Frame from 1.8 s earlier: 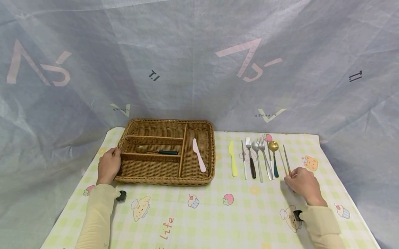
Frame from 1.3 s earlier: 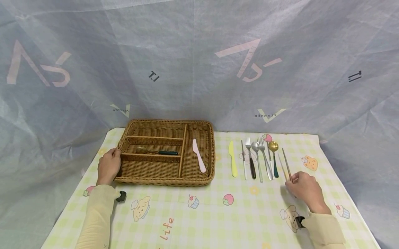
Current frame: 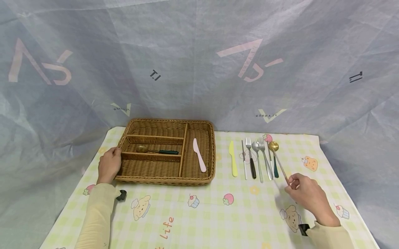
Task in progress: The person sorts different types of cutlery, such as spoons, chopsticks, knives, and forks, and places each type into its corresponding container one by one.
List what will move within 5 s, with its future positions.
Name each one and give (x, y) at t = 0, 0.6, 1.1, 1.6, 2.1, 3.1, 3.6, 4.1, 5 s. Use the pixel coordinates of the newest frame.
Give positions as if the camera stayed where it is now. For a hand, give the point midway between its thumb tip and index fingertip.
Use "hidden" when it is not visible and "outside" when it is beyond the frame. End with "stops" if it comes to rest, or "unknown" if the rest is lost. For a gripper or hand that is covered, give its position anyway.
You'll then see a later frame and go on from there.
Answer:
metal chopstick with brown handle: (282, 169) (268, 162) (254, 160) (233, 158) (204, 157) (176, 158) (162, 161) (154, 162) (155, 169)
right hand: (289, 186) (278, 181) (266, 176) (245, 170) (221, 169) (198, 163) (181, 163) (168, 166) (163, 170)

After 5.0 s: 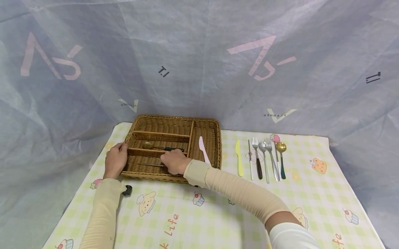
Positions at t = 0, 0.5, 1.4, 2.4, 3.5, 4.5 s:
right hand: (169, 168) (169, 169) (190, 158) (252, 174) (285, 160) (288, 167)

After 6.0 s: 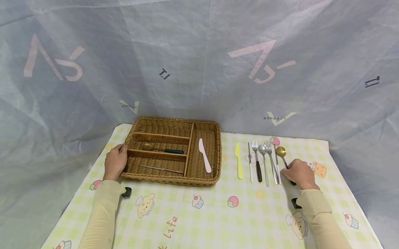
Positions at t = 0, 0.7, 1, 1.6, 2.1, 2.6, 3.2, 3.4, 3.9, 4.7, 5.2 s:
gold spoon with green handle: (286, 164) (293, 172) (294, 171) (276, 161) (247, 153) (221, 151) (195, 149) (187, 147) (170, 143) (165, 146) (165, 147)
right hand: (289, 175) (296, 183) (297, 181) (279, 169) (251, 159) (230, 157) (202, 150) (194, 147) (175, 143) (166, 146) (166, 147)

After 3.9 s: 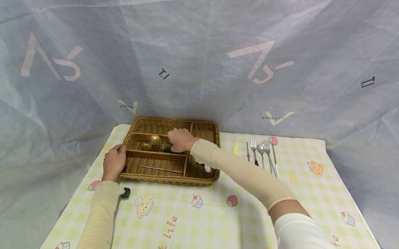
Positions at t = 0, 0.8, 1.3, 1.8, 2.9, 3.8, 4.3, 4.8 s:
gold spoon with green handle: (170, 143) (164, 146) stops
right hand: (174, 143) (165, 146) (165, 147) (166, 147) (217, 154) (279, 168) stops

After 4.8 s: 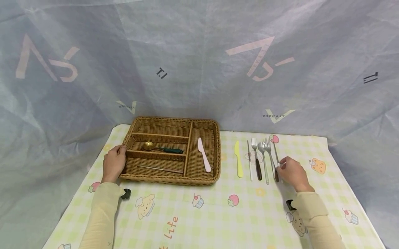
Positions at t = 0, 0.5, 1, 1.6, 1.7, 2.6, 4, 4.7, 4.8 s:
metal chopstick with white handle: (277, 160) (278, 160) (278, 160) (278, 159) (278, 158) (257, 145) (187, 153) (167, 160) (166, 160)
right hand: (281, 167) (284, 172) (283, 173) (284, 172) (284, 171) (264, 157) (198, 162) (180, 166) (178, 165)

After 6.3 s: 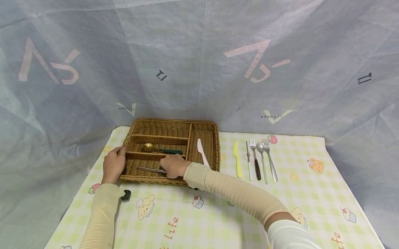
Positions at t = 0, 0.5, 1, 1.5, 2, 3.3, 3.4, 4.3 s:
right hand: (168, 172) (167, 168) (195, 164) (233, 172) (259, 177) (272, 162) (272, 162) (276, 167)

